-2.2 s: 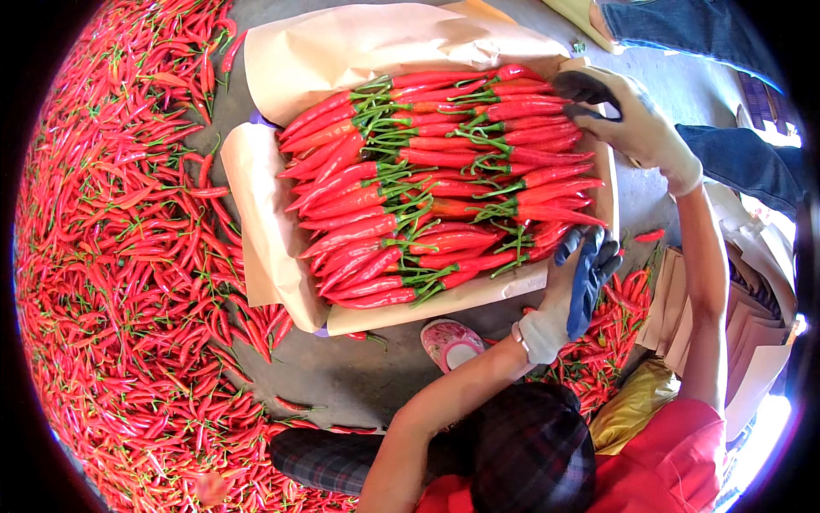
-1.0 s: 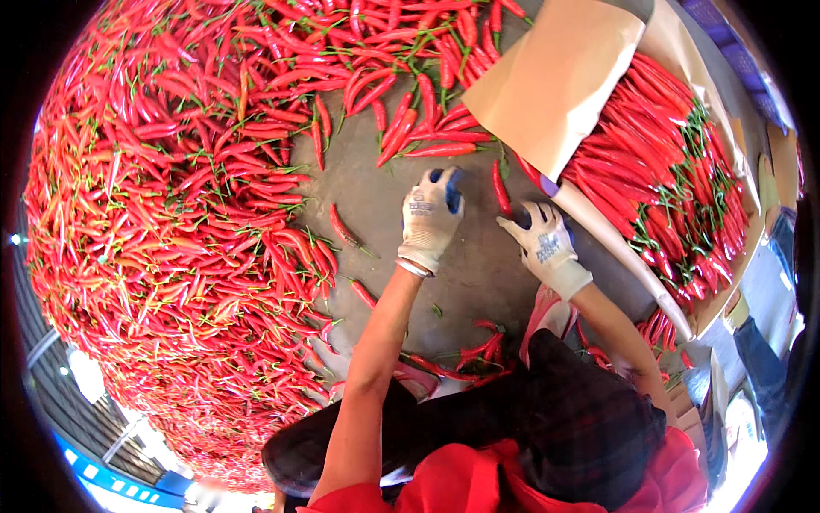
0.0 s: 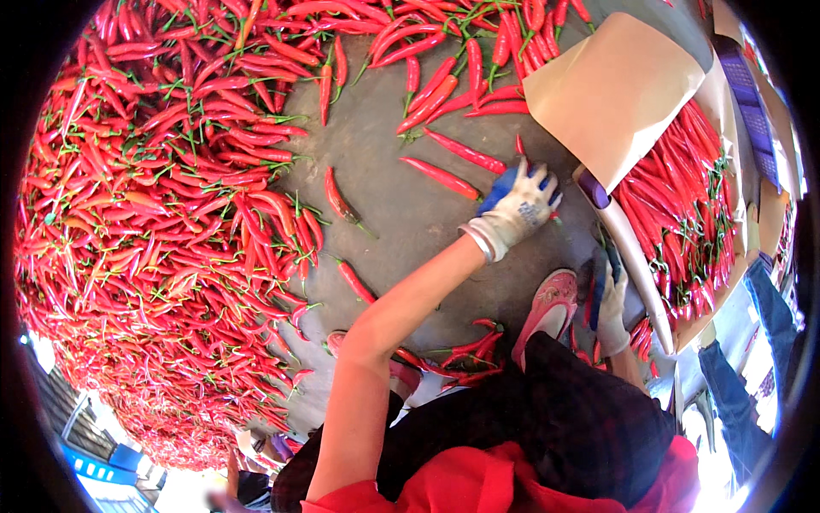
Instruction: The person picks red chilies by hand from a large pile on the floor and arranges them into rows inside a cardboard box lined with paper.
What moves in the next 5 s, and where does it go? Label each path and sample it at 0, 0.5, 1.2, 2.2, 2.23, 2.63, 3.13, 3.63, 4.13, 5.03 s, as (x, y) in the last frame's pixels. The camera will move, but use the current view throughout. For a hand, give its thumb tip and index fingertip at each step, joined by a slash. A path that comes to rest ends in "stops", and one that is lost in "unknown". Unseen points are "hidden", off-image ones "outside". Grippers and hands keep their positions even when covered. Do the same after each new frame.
bunch of red chilies: hidden (453, 196) (479, 185) (384, 194) (391, 188) (440, 191) (399, 191) (384, 182) (412, 185) (438, 195)
small bunch of red chilies: hidden (572, 225) (488, 85) (497, 102) (492, 100) (491, 88) (481, 149) (509, 130) (554, 192) (484, 204)
left hand: (543, 207)/(554, 193) (449, 219)/(452, 176) (461, 187)/(476, 161) (394, 204)/(377, 185) (407, 200)/(385, 176) (432, 209)/(419, 181) (413, 198)/(402, 189) (397, 182)/(391, 176) (433, 196)/(401, 176) (445, 220)/(425, 185)
right hand: (594, 267)/(600, 247) (548, 235)/(561, 205) (472, 91)/(487, 70) (478, 110)/(504, 80) (473, 109)/(500, 80) (474, 93)/(496, 77) (467, 159)/(489, 125) (499, 140)/(509, 99) (533, 194)/(546, 183) (470, 217)/(488, 193)

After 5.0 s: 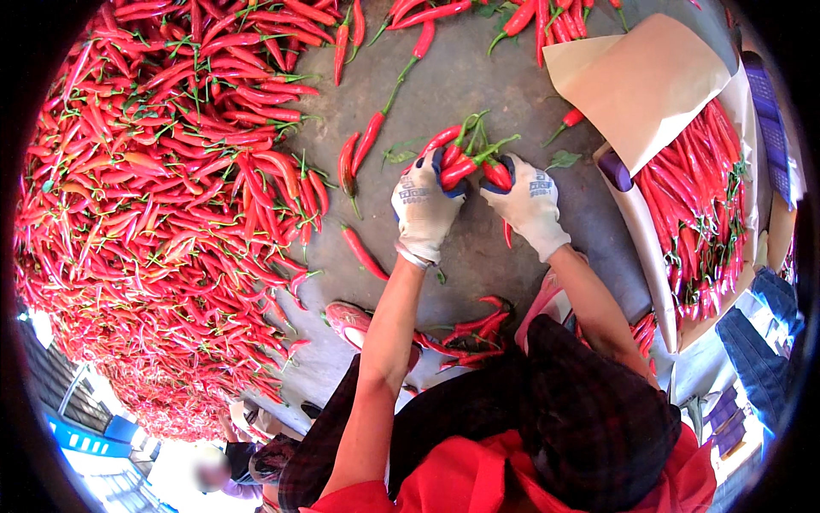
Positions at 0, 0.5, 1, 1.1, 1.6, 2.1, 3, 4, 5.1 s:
bunch of red chilies: (451, 164) (487, 216) (446, 196) (449, 198) (468, 196) (447, 171) (638, 276) (636, 279) (654, 267)
small bunch of red chilies: (498, 177) (557, 139) (526, 145) (525, 139) (520, 184) (497, 167) (692, 324) (674, 347) hidden
left hand: (457, 191)/(437, 153) (488, 228)/(467, 198) (455, 212)/(433, 191) (455, 211)/(435, 192) (485, 200)/(469, 168) (450, 185)/(437, 157) (633, 310)/(644, 293) (638, 306)/(643, 273) (628, 299)/(630, 244)
right hand: (483, 189)/(503, 167) (543, 137)/(566, 106) (528, 156)/(523, 120) (519, 153)/(518, 117) (505, 203)/(508, 156) (473, 198)/(497, 137) (686, 330)/(689, 301) (674, 335)/(698, 319) (681, 296)/(712, 251)

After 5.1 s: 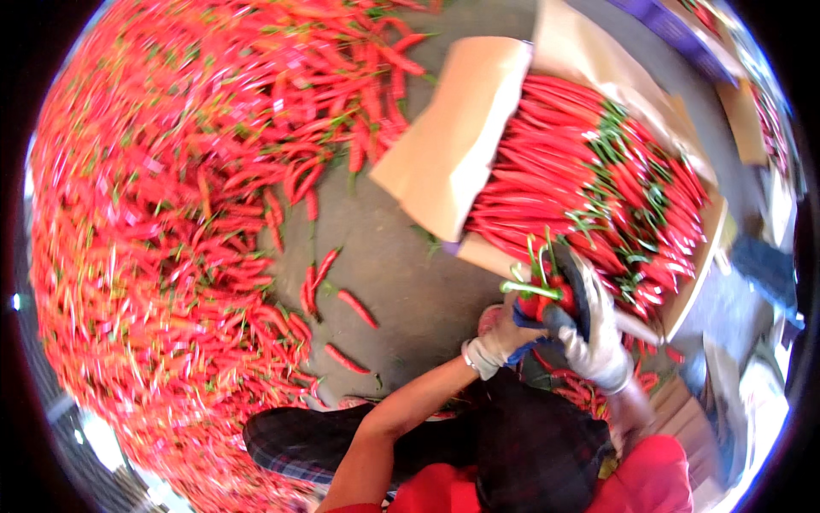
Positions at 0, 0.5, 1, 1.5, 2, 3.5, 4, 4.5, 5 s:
bunch of red chilies: (541, 295) (386, 246) (330, 271) (343, 284) (310, 296) (382, 284) (369, 273) (351, 246) (334, 269)
small bunch of red chilies: hidden hidden hidden (350, 200) (343, 220) (383, 161) (445, 70) (391, 195) (291, 148)
left hand: (548, 328)/(534, 278) (387, 251)/(388, 239) (329, 266)/(331, 257) (343, 283)/(343, 274) (310, 293)/(311, 282) (386, 301)/(368, 270) (382, 288)/(361, 256) (363, 247)/(353, 241) (339, 275)/(331, 268)
right hand: (554, 317)/(579, 252) (384, 159)/(394, 120) (362, 192)/(382, 159) (368, 199)/(344, 180) (354, 227)/(342, 206) (396, 166)/(375, 154) (417, 50)/(431, 47) (365, 192)/(390, 181) (289, 167)/(296, 138)

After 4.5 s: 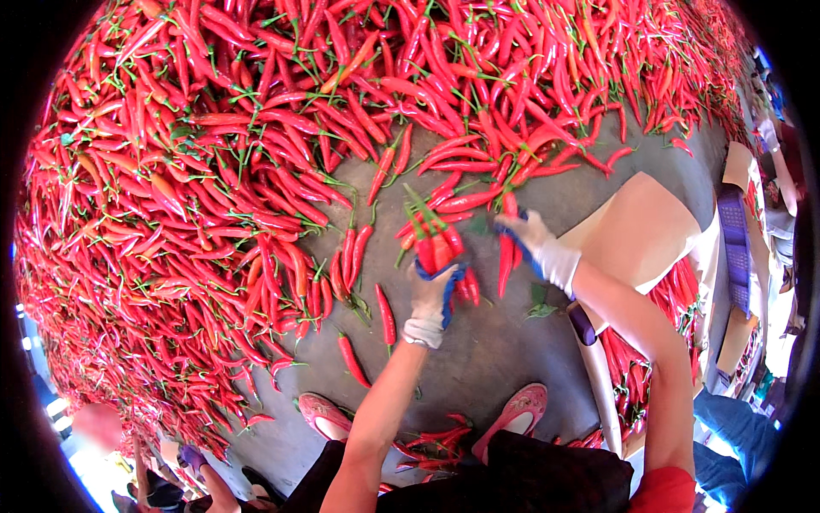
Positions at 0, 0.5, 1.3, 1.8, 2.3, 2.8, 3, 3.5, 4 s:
bunch of red chilies: (441, 253) (402, 262) (402, 277) (399, 276) (395, 279) (396, 274) (388, 278) (463, 312) (449, 328)
small bunch of red chilies: (509, 233) (470, 114) (438, 14) (546, 82) (514, 189) (458, 166) (452, 158) (509, 304) (487, 323)
left hand: (455, 263)/(444, 248) (406, 272)/(398, 258) (411, 286)/(394, 273) (401, 290)/(386, 271) (398, 292)/(382, 274) (399, 286)/(389, 272) (392, 290)/(381, 275) (479, 339)/(461, 302) (462, 330)/(455, 301)
right hand: (496, 215)/(507, 218) (456, 130)/(477, 108) (417, 23)/(450, 30) (515, 62)/(509, 58) (488, 151)/(479, 153) (455, 175)/(445, 156) (457, 174)/(455, 138) (489, 319)/(508, 286) (469, 342)/(483, 298)

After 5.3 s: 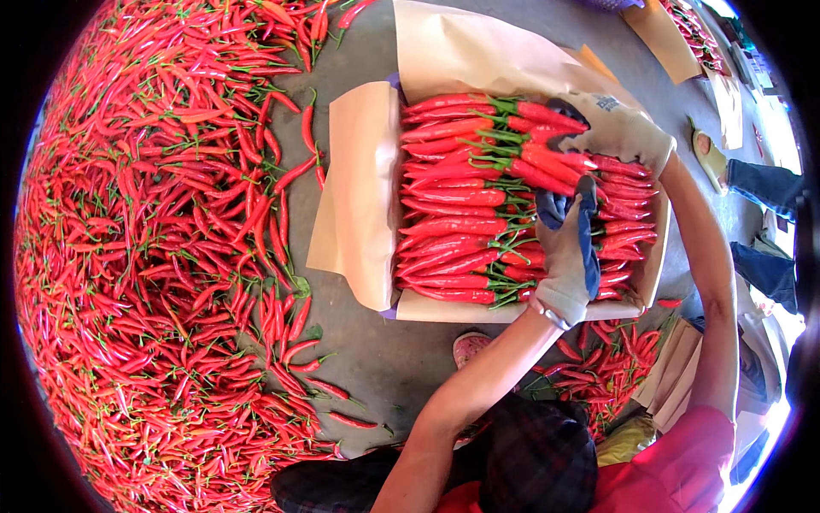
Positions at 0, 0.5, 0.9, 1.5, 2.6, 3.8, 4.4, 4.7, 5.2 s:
large handful of red chilies: hidden hidden hidden hidden (153, 404) (167, 416) (182, 416) (242, 406) (266, 419)
left hand: (579, 185)/(566, 177) (596, 238)/(600, 220) (528, 340)/(530, 296) (295, 371)/(285, 351) (168, 406)/(171, 424) (182, 405)/(187, 413) (203, 406)/(205, 408) (278, 406)/(266, 404) (307, 430)/(290, 423)
right hand: (560, 144)/(563, 111) (620, 106)/(608, 90) (560, 118)/(548, 90) (323, 314)/(297, 291) (150, 359)/(153, 345) (161, 391)/(167, 386) (183, 381)/(185, 372) (254, 371)/(249, 348) (308, 332)/(297, 310)

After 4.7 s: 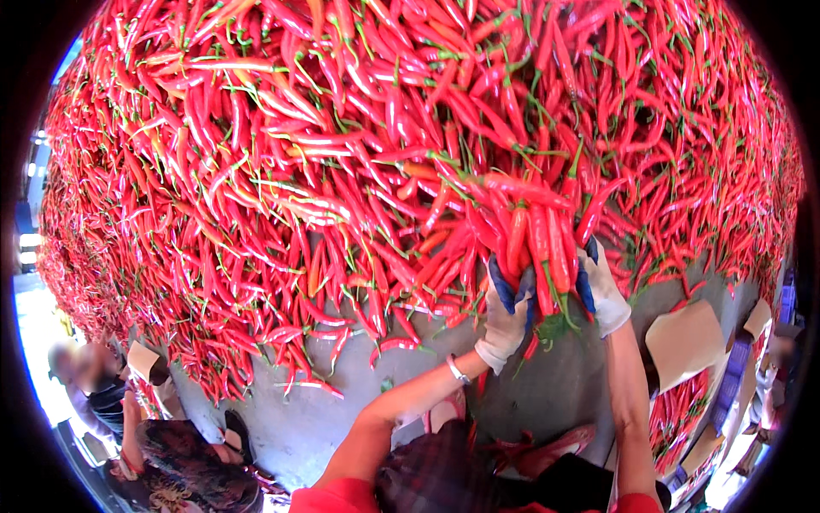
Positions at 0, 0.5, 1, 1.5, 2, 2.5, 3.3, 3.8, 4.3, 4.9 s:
large handful of red chilies: (536, 235) (543, 292) (543, 292) (543, 292) (543, 292) (543, 292) hidden hidden hidden hidden
few red chilies: hidden hidden (560, 245) (577, 271) (589, 216) (595, 307) (553, 244) (554, 237) (501, 304) (454, 304)
long red chili: hidden hidden hidden hidden hidden hidden (475, 229) (449, 279) hidden hidden
left hand: (527, 286)/(500, 250) (471, 322)/(473, 292) (518, 298)/(540, 281) (500, 340)/(522, 317) (502, 332)/(510, 308) (481, 269)/(504, 257) (494, 249)/(467, 242) (426, 276)/(437, 258) (492, 335)/(486, 308) (467, 299)/(460, 275)
right hand: (573, 252)/(570, 227) (591, 303)/(600, 283) (553, 258)/(575, 238) (570, 280)/(587, 263) (576, 227)/(582, 203) (594, 302)/(590, 295) (532, 244)/(532, 238) (545, 239)/(540, 233) (487, 323)/(519, 282) (460, 217)/(460, 188)

